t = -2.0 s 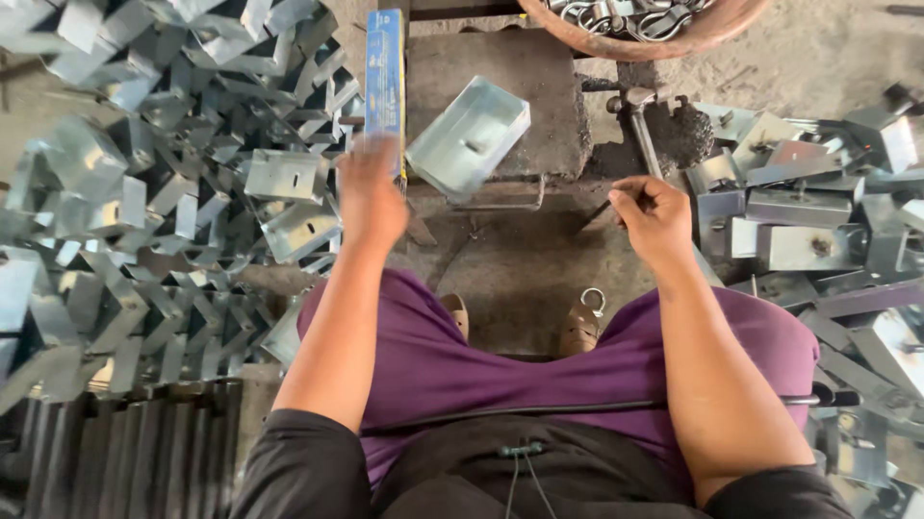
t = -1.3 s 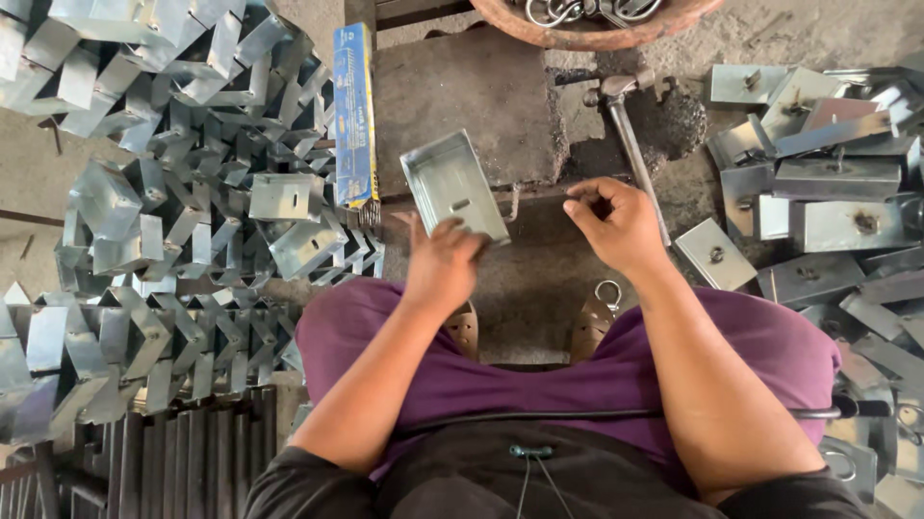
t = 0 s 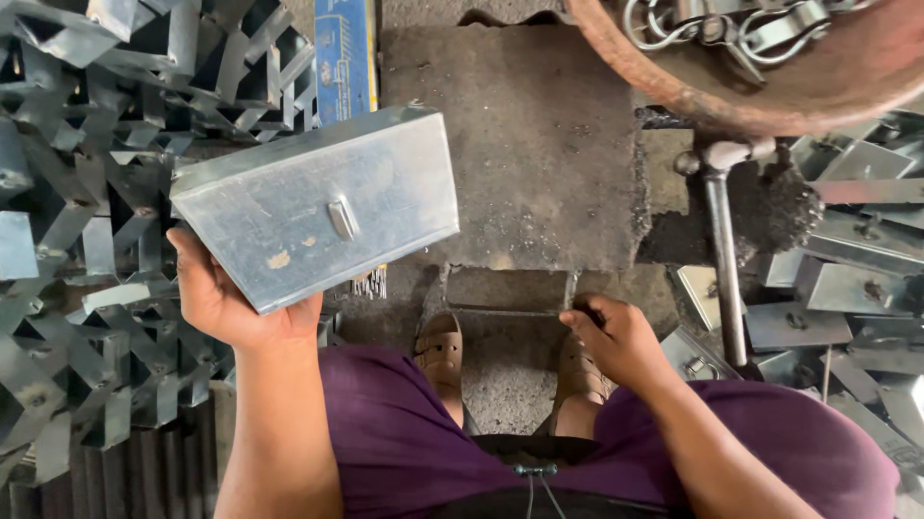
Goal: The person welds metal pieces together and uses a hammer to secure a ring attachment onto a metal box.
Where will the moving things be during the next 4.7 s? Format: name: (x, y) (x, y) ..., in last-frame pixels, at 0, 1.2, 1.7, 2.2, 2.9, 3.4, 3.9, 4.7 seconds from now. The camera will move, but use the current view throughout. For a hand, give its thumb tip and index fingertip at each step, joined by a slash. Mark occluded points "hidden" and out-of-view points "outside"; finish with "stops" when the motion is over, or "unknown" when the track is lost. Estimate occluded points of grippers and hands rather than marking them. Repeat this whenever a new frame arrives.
slotted galvanized metal box: (321, 206) (523, 305) (510, 301) (510, 301) (510, 301) (510, 301) (510, 301) (491, 271)
metal ring with tab: hidden hidden (707, 25) (535, 291) (505, 254) (509, 244) (511, 242) (541, 293)
steel-handled hammer: (723, 238) (723, 238) (723, 238) (723, 238) (686, 243) (671, 310) (649, 403) (787, 445)
left hand: (167, 237)/(223, 193) (733, 113)/(708, 99) (705, 67)/(691, 26) (528, 255)/(525, 246) (517, 217)/(499, 205) (524, 210)/(513, 201) (516, 210)/(507, 192) (486, 248)/(469, 249)
right hand: (566, 317)/(576, 321) (547, 349)/(566, 301) (626, 312)/(632, 279) (609, 310)/(669, 261) (680, 307)/(698, 299) (798, 486)/(789, 465) (635, 476)/(634, 463) (753, 496)/(784, 457)

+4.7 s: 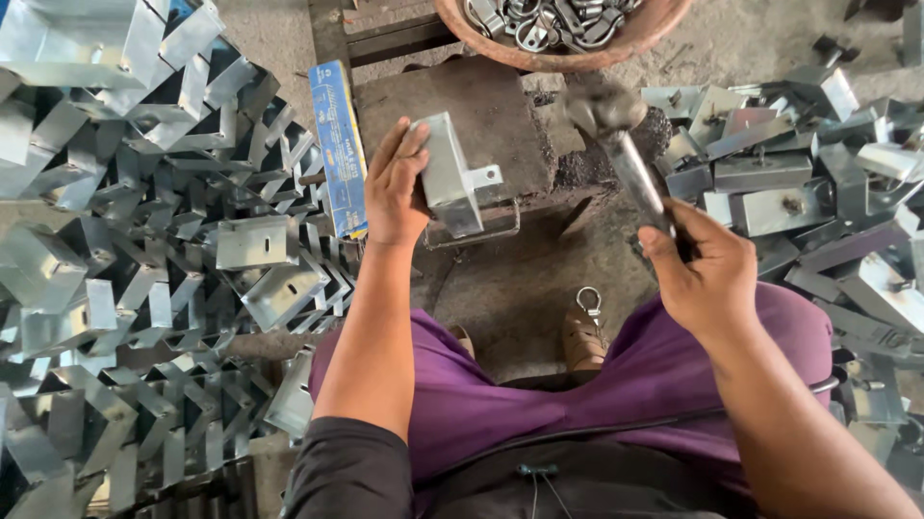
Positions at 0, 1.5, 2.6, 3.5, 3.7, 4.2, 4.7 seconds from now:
slotted galvanized metal box: (448, 176) (432, 171) (421, 169) stops
metal ring with tab: (482, 176) (426, 154) (414, 150) (411, 155) (412, 156) hidden hidden
steel-handled hammer: (635, 173) (600, 164) stops
welding electrode holder with rod and cable: hidden hidden (764, 155) (564, 195) (562, 201) stops
left hand: (439, 157)/(426, 151) (422, 149)/(414, 145) (405, 149)/(400, 142) (401, 151)/(396, 147) (401, 151)/(396, 148) (398, 151)/(397, 148) (393, 161)/(394, 149)
right hand: (645, 229)/(656, 203) (750, 205)/(778, 174) (810, 106)/(770, 103) (538, 220)/(561, 189) (535, 225)/(554, 193) (536, 228)/(557, 197) (536, 229)/(558, 201)

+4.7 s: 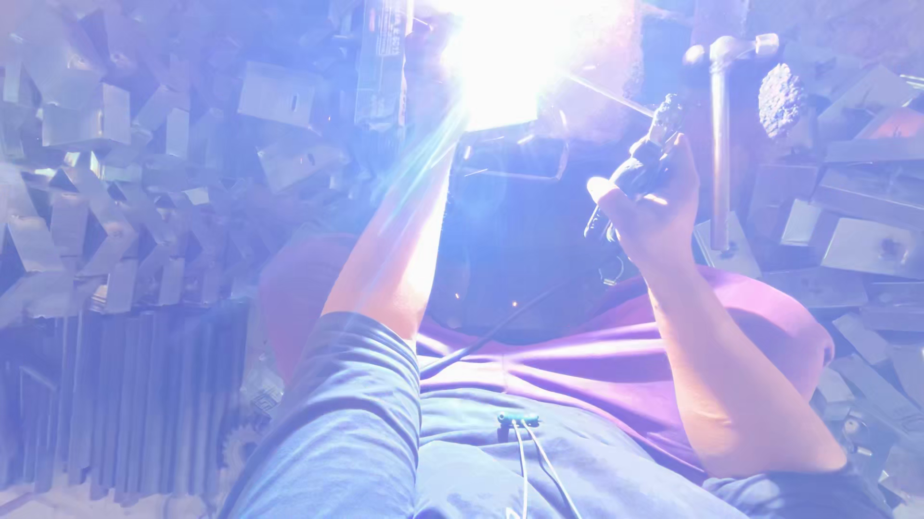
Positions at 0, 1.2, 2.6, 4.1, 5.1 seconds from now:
slotted galvanized metal box: (498, 69) (498, 69) (498, 69) (507, 37) (518, 72)
metal ring with tab: hidden (486, 42) (479, 43) (515, 14) hidden
welding electrode holder with rod and cable: (640, 166) (635, 163) (696, 129) (760, 168) (683, 138)
left hand: (462, 42)/(468, 27) (470, 28)/(469, 21) (478, 90)/(410, 74) (452, 109)/(502, 91) (457, 141)/(438, 29)
right hand: (595, 183)/(635, 158) (588, 175)/(627, 144) (660, 126)/(697, 108) (766, 131)/(791, 118) (649, 146)/(679, 115)

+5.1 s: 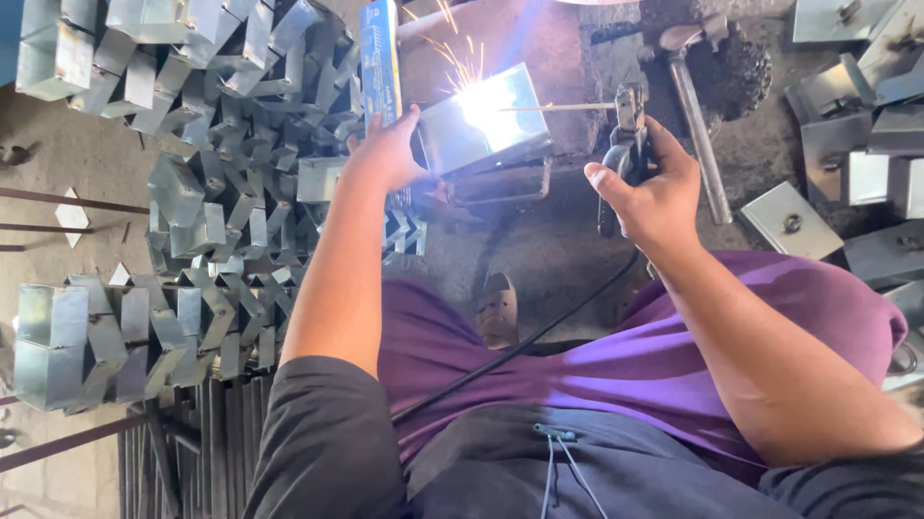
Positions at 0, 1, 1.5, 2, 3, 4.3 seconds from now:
welding electrode holder with rod and cable: (625, 151) (630, 158) (630, 158) (653, 136) (440, 266) (446, 255)
left hand: (441, 193)/(410, 106) (443, 192)/(412, 103) (444, 190)/(413, 103) (492, 227)/(465, 168) (581, 288)/(587, 239) (581, 271)/(589, 241)
right hand: (591, 166)/(618, 130) (600, 167)/(618, 149) (600, 169)/(615, 150) (625, 157)/(649, 120) (409, 302)/(389, 265) (419, 287)/(392, 250)

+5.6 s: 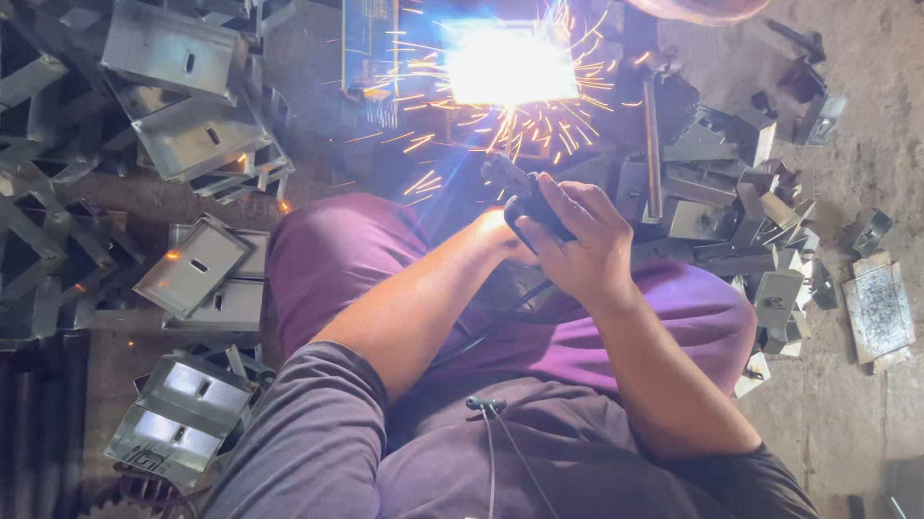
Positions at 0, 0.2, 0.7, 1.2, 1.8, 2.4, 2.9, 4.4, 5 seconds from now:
slotted galvanized metal box: (511, 63) (511, 63) (511, 63) (511, 63) (491, 161) (796, 271) hidden hidden hidden
metal ring with tab: (516, 67) (516, 67) (516, 67) (516, 67) (508, 188) (801, 272) hidden hidden hidden
welding electrode holder with rod and cable: (523, 196) (518, 197) (693, 204) (776, 367) (677, 388) (747, 360) stops
slotted galvanized metal box: hidden hidden hidden hidden hidden hidden hidden (372, 113) (569, 141)
left hand: (550, 254)/(558, 234) (548, 256)/(558, 232) (543, 268)/(553, 215) (480, 149)/(489, 26) (536, 187)/(578, 140) (626, 264)/(643, 219) (309, 205)/(280, 182) (317, 149)/(318, 153) (529, 161)/(538, 137)
right hand: (525, 220)/(542, 176) (518, 221)/(539, 176) (703, 202)/(712, 173) (792, 364)/(777, 357) (679, 384)/(664, 393) (724, 405)/(715, 410) (747, 235)/(737, 247) (706, 178)/(703, 185) (608, 181)/(600, 182)

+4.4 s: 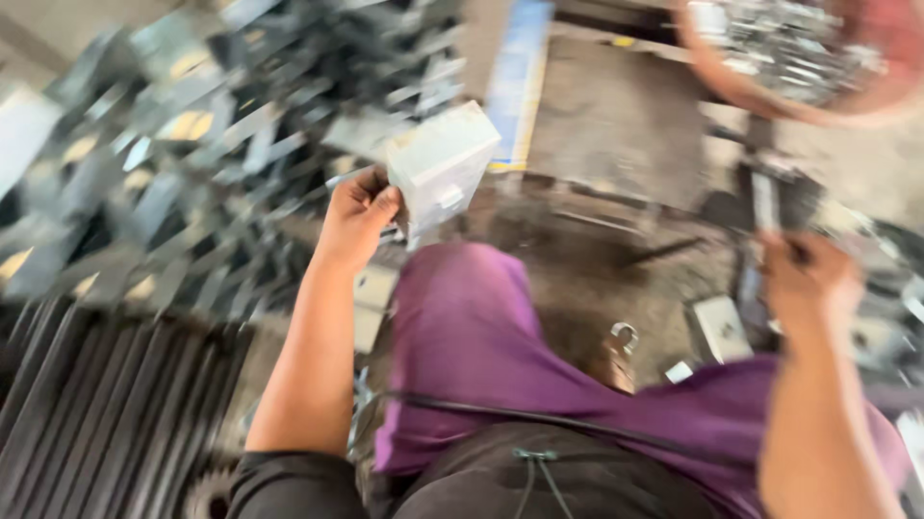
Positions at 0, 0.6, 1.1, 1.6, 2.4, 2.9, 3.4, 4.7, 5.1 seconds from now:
steel-handled hammer: (764, 195) (764, 195) (764, 195) (764, 195) (764, 195) (743, 211) outside (750, 241) (750, 241)
slotted galvanized metal box: (442, 170) (617, 202) (618, 232) (618, 232) (618, 232) (618, 232) (618, 232) (603, 154) (598, 151)
metal ring with tab: hidden hidden hidden (746, 53) (621, 187) (607, 183) (604, 186) (606, 147) (603, 138)
left hand: (401, 192)/(403, 197) (576, 216)/(587, 198) (757, 103)/(755, 97) (718, 105)/(716, 93) (635, 158)/(627, 166) (622, 157)/(608, 148) (603, 160)/(607, 133) (605, 147)/(605, 141) (597, 137)/(607, 123)
right hand: (766, 238)/(769, 248) (663, 242)/(658, 243) (655, 249)/(663, 253) (683, 251)/(684, 243) (704, 238)/(728, 220) (727, 261)/(739, 249) (870, 247)/(841, 233) (899, 364)/(917, 356) (833, 465)/(805, 457)

